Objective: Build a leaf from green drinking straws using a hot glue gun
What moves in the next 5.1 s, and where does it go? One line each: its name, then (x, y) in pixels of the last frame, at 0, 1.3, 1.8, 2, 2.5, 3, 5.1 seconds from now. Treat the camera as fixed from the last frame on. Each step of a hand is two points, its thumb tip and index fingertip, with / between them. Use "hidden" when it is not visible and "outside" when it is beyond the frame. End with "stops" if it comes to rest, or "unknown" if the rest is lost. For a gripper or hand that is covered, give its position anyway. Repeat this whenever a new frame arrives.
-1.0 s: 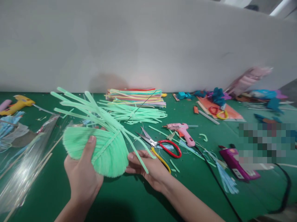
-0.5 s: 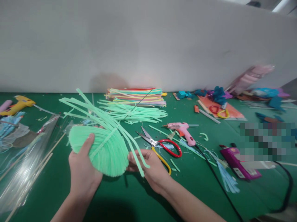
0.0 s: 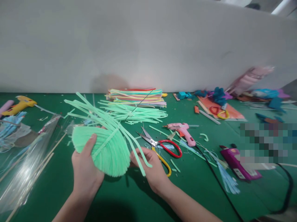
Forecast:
green pipe-cleaner leaf: (105, 147) (102, 139) (108, 140) (110, 140) (114, 140) (103, 141) (92, 166)
left hand: (98, 134)/(96, 128) (103, 134)/(101, 128) (111, 137)/(109, 130) (113, 137)/(113, 131) (118, 139)/(118, 132) (112, 142)/(105, 133) (98, 145)/(103, 132)
right hand: (128, 157)/(131, 160) (130, 149)/(126, 154) (129, 155)/(133, 160) (130, 153)/(132, 157) (131, 151)/(133, 160) (140, 158)/(138, 150) (130, 166)/(129, 158)

